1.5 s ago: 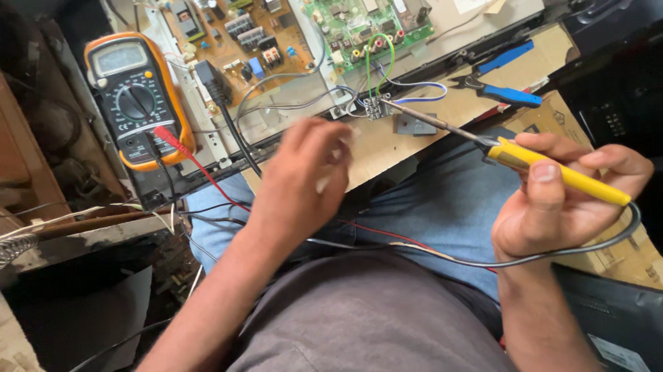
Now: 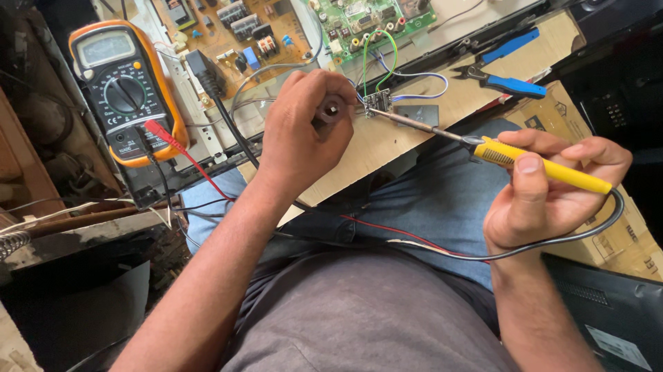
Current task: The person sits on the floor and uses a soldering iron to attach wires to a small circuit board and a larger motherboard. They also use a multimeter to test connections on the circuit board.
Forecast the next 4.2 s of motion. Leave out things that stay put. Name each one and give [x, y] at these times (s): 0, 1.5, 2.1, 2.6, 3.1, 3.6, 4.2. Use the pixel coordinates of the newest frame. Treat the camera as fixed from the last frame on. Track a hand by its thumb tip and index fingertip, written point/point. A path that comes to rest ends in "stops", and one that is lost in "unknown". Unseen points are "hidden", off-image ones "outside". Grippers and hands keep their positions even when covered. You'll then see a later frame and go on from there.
yellow-handled soldering iron: [493, 152] [525, 145] [603, 119] [464, 47] [414, 46] [400, 50] [570, 27]
dark red solder spool: [329, 110] [325, 110] [323, 145] [322, 171] stops
yellow-green wire: [379, 32] [379, 32] [379, 32] [386, 48] [340, 55] [305, 46] [303, 89]
small black circuit board: [377, 101] [377, 101] [377, 101] [384, 107] [355, 104] [352, 104] [364, 111]
left hand: [342, 112]/[346, 97] [343, 102]/[336, 81] [360, 178]/[353, 146] [389, 85]/[383, 76] [350, 71]/[351, 80] [261, 7]/outside [293, 55]/[288, 48]
right hand: [530, 155]/[568, 150] [565, 160]/[593, 153] [597, 197]/[611, 149] [390, 126]/[436, 89] [357, 133]/[395, 95] [352, 132]/[385, 91] [609, 91]/[591, 31]

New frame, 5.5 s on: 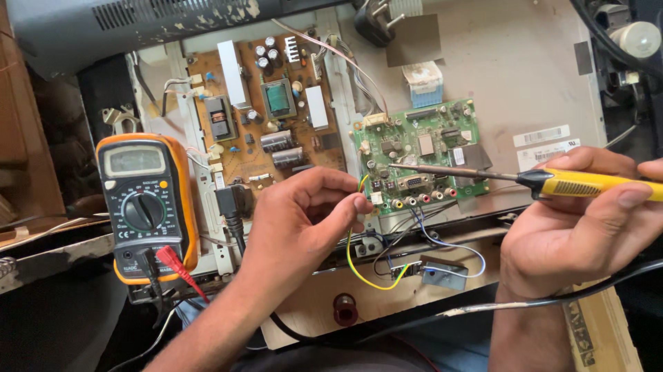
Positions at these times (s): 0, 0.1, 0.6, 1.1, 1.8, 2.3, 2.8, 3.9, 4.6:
yellow-handled soldering iron: [549, 183] [555, 185] [655, 310] [611, 345] [613, 346] [615, 350] [661, 357] outside [570, 153]
dark red solder spool: [345, 308] [345, 308] hidden hidden hidden hidden hidden [431, 179] [390, 184]
yellow-green wire: [349, 251] [353, 250] [403, 329] [430, 355] [428, 346] [428, 338] [421, 314] [397, 209] [397, 209]
left hand: [357, 198]/[360, 191] [360, 200]/[364, 191] [390, 299]/[391, 285] outside/[423, 362] outside/[426, 366] outside/[426, 366] [404, 349]/[408, 327] [458, 212]/[439, 174] [383, 199]/[387, 169]
right hand: [647, 194]/[629, 164] [656, 198]/[637, 167] outside outside outside outside outside outside [646, 153]/[620, 125]

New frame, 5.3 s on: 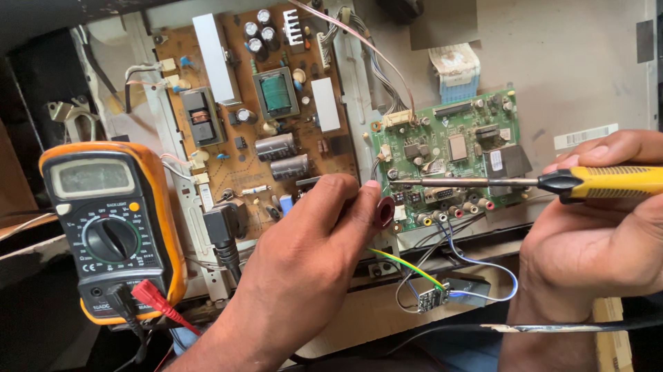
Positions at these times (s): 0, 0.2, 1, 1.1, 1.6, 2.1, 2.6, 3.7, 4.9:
yellow-handled soldering iron: [575, 183] [576, 183] [572, 196] [593, 197] [576, 189] [572, 188] [576, 184] [582, 178] [580, 186]
dark red solder spool: [383, 212] [384, 209] [375, 208] [356, 209] [344, 195] [346, 188] hidden hidden [336, 347]
yellow-green wire: [381, 253] [381, 253] [381, 253] [381, 253] [381, 253] [381, 253] [381, 253] [381, 253] [357, 289]
left hand: [367, 227]/[375, 184] [367, 226]/[375, 182] [374, 226]/[368, 187] [355, 229]/[350, 187] [353, 212]/[349, 183] [345, 217]/[366, 156] [363, 203]/[372, 205] outside/[360, 338] [357, 275]/[323, 242]
right hand: [645, 195]/[620, 156] [645, 196]/[621, 157] [649, 203]/[624, 164] [652, 205]/[627, 165] [655, 202]/[628, 159] [662, 202]/[633, 158] [662, 201]/[634, 157] outside outside

